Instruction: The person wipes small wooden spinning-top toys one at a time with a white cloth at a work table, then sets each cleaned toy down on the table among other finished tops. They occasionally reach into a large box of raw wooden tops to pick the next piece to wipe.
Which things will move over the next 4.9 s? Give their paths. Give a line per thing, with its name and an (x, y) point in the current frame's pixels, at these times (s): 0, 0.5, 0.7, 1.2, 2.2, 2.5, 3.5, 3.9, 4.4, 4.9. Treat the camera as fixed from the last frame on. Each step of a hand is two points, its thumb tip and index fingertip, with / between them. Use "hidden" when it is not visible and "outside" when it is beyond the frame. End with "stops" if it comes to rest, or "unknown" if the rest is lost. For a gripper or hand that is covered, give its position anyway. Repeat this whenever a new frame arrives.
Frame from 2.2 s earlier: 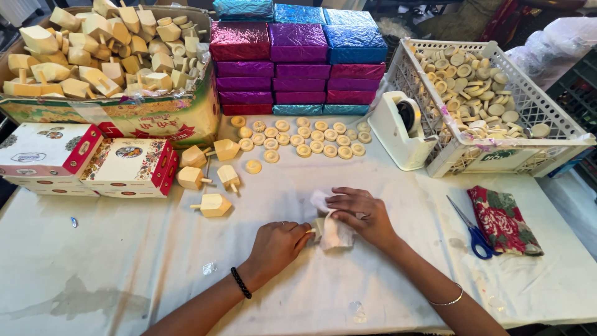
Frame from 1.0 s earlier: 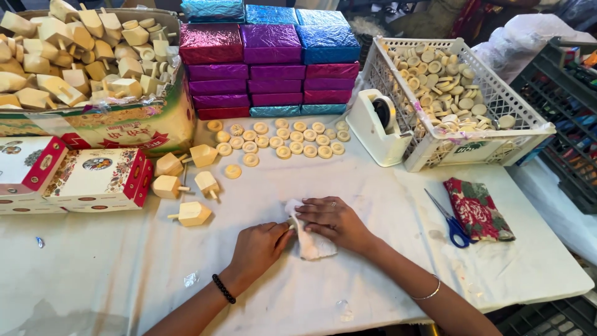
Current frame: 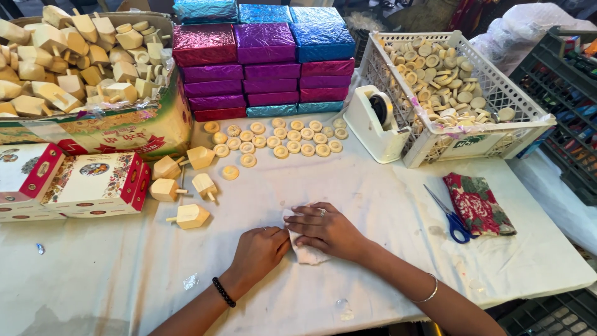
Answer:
white cloth: (306, 245) (312, 233) (303, 246) (307, 248) (300, 231) (308, 216) (308, 232) (309, 229) (307, 225) (311, 230)
wooden spinning top: (295, 226) (295, 227) (295, 230) (294, 236) (302, 230) (305, 227) (293, 221) (292, 216) (291, 212) (295, 217)
left hand: (287, 242)/(283, 242) (287, 235)/(284, 232) (287, 239)/(283, 241) (289, 236)/(287, 233) (291, 236)/(289, 229) (294, 236)/(289, 221) (292, 229)/(286, 204) (387, 332)/(419, 299) unknown
right hand: (298, 245)/(291, 228) (309, 230)/(300, 214) (296, 251)/(284, 225) (296, 247)/(286, 222) (299, 239)/(286, 217) (310, 220)/(304, 209) (312, 220)/(307, 212) (311, 217)/(306, 210) (311, 214)/(307, 206) (312, 219)/(308, 211)

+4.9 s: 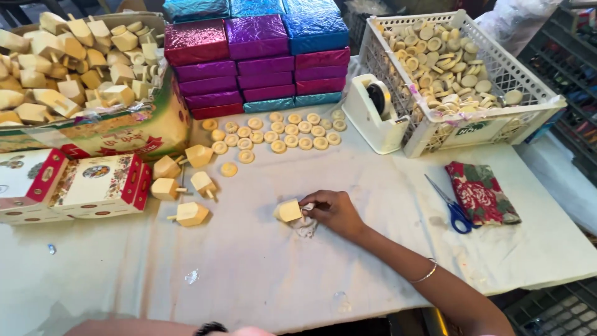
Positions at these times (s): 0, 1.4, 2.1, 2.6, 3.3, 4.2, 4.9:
white cloth: (305, 223) hidden (317, 212) (365, 166) (383, 156) (282, 207) (302, 226)
wooden spinning top: (289, 211) (273, 224) (283, 211) (348, 155) stops
wooden spinning top: (191, 215) (191, 215) (191, 215) (195, 215) (254, 217) (280, 220) (291, 228)
left hand: outside/(313, 330) (290, 234)/(276, 193) (284, 220)/(272, 192) (208, 229)/(183, 195) (258, 228)/(252, 205) (275, 226)/(278, 216) (284, 234)/(286, 227)
right hand: (305, 213)/(301, 204) (298, 229)/(280, 200) (306, 211)/(303, 200) (362, 158)/(365, 148) (390, 143)/(391, 135) (298, 221)/(282, 196) (293, 217)/(285, 214)

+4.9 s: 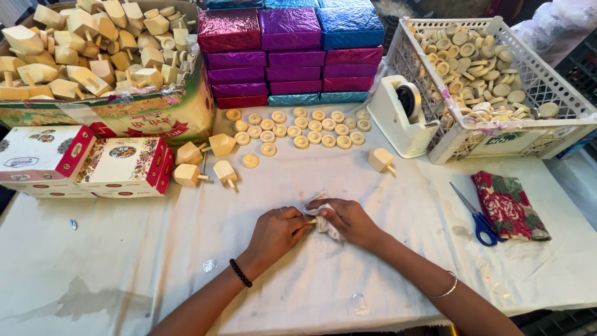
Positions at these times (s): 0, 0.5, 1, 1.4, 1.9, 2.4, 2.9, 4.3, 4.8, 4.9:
white cloth: (326, 222) (323, 227) (342, 202) (325, 220) (345, 207) (313, 209) (315, 209) (322, 207) (314, 215) (314, 213)
wooden spinning top: (318, 223) (322, 221) (325, 219) (322, 223) (321, 213) (315, 221) (315, 218) (312, 212) (314, 221) (314, 221)
left hand: (308, 228)/(310, 222) (305, 228)/(304, 227) (308, 225)/(309, 220) (306, 227)/(309, 225) (305, 222)/(308, 217) (307, 225)/(305, 225) (304, 221)/(306, 217) (300, 214)/(298, 219) (304, 216)/(304, 223) (305, 215)/(304, 224)
right hand: (319, 212)/(310, 209) (318, 233)/(305, 206) (343, 196)/(328, 192) (324, 218)/(313, 206) (347, 193)/(340, 184) (328, 220)/(315, 209) (326, 223)/(311, 206) (339, 207)/(326, 188) (313, 233)/(304, 201) (315, 233)/(307, 198)

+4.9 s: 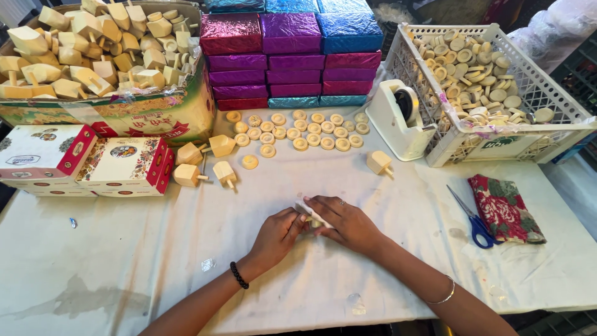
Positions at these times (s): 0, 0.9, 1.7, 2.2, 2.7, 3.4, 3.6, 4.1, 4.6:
white cloth: (314, 215) (330, 230) (327, 229) (290, 222) (325, 207) (321, 212) (336, 185) (302, 207) (327, 190)
wooden spinning top: (314, 222) (319, 208) (321, 219) (288, 233) (311, 222) (322, 218) (319, 213) stops
left hand: (305, 217)/(304, 226) (304, 226)/(302, 216) (298, 227)/(301, 215) (292, 241)/(298, 231) (289, 233)/(292, 228) (307, 227)/(306, 216) (305, 224)/(304, 215) (305, 229)/(301, 228) (305, 223)/(303, 218)
right hand: (315, 234)/(307, 199) (338, 196)/(314, 210) (332, 199)/(313, 214) (306, 224)/(300, 215) (333, 206)/(325, 204) (334, 197)/(322, 215) (339, 193)/(332, 187) (311, 229)/(301, 207) (340, 202)/(333, 191)

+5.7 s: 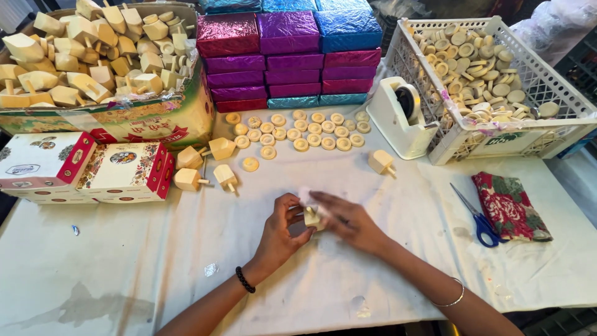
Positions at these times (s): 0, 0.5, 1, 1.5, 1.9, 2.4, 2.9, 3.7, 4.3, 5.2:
white cloth: (313, 203) (319, 210) (327, 217) (330, 217) (327, 218) (390, 136) (396, 153) (404, 153) (305, 213) (304, 200)
wooden spinning top: (313, 217) (309, 216) (312, 224) (313, 224) (311, 220) (385, 146) (383, 151) stops
wooden spinning top: (225, 176) (225, 176) (225, 176) (225, 176) (225, 176) (227, 173) (224, 172) (305, 208) hidden hidden
left hand: (314, 231)/(298, 201) (317, 228)/(290, 197) (319, 237)/(301, 213) (321, 239)/(306, 215) (318, 232)/(306, 212) (255, 186)/(245, 166) (242, 189)/(234, 172) (295, 221)/(299, 207) (290, 222)/(287, 219) (291, 219)/(290, 218)
right hand: (322, 222)/(313, 204) (320, 225)/(319, 211) (321, 222)/(318, 210) (321, 226)/(318, 213) (316, 234)/(317, 207) (384, 145)/(381, 126) (379, 157)/(379, 140) (386, 145)/(387, 136) (310, 205)/(298, 183) (319, 217)/(298, 207)

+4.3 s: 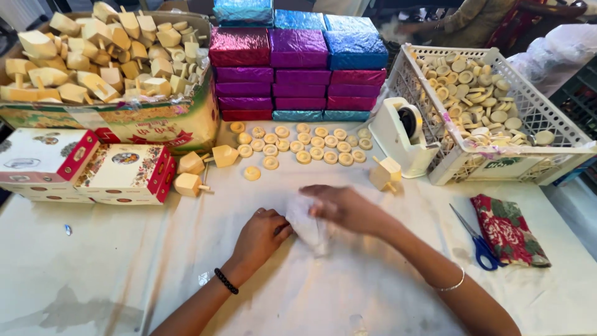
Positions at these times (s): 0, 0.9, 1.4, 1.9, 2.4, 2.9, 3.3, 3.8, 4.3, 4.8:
white cloth: (308, 222) (307, 209) (307, 212) (303, 224) (320, 223) (326, 214) (328, 220) (326, 213) (329, 218) (331, 222)
wooden spinning top: hidden hidden hidden hidden (313, 229) (323, 234) (321, 228) (313, 216) (314, 215) (317, 229)
left hand: (291, 231)/(289, 227) (293, 228)/(292, 226) (292, 225)/(292, 224) (293, 232)/(290, 231) (298, 233)/(297, 230) (304, 239)/(303, 235) (302, 233)/(302, 229) (301, 228)/(295, 224) (303, 230)/(296, 219) (309, 255)/(318, 215)
right hand: (314, 215)/(303, 191) (321, 227)/(301, 216) (320, 226)/(307, 216) (304, 245)/(297, 216) (315, 244)/(308, 215) (326, 213)/(315, 211) (317, 247)/(305, 216) (318, 219)/(313, 200) (323, 217)/(312, 206) (322, 227)/(309, 214)

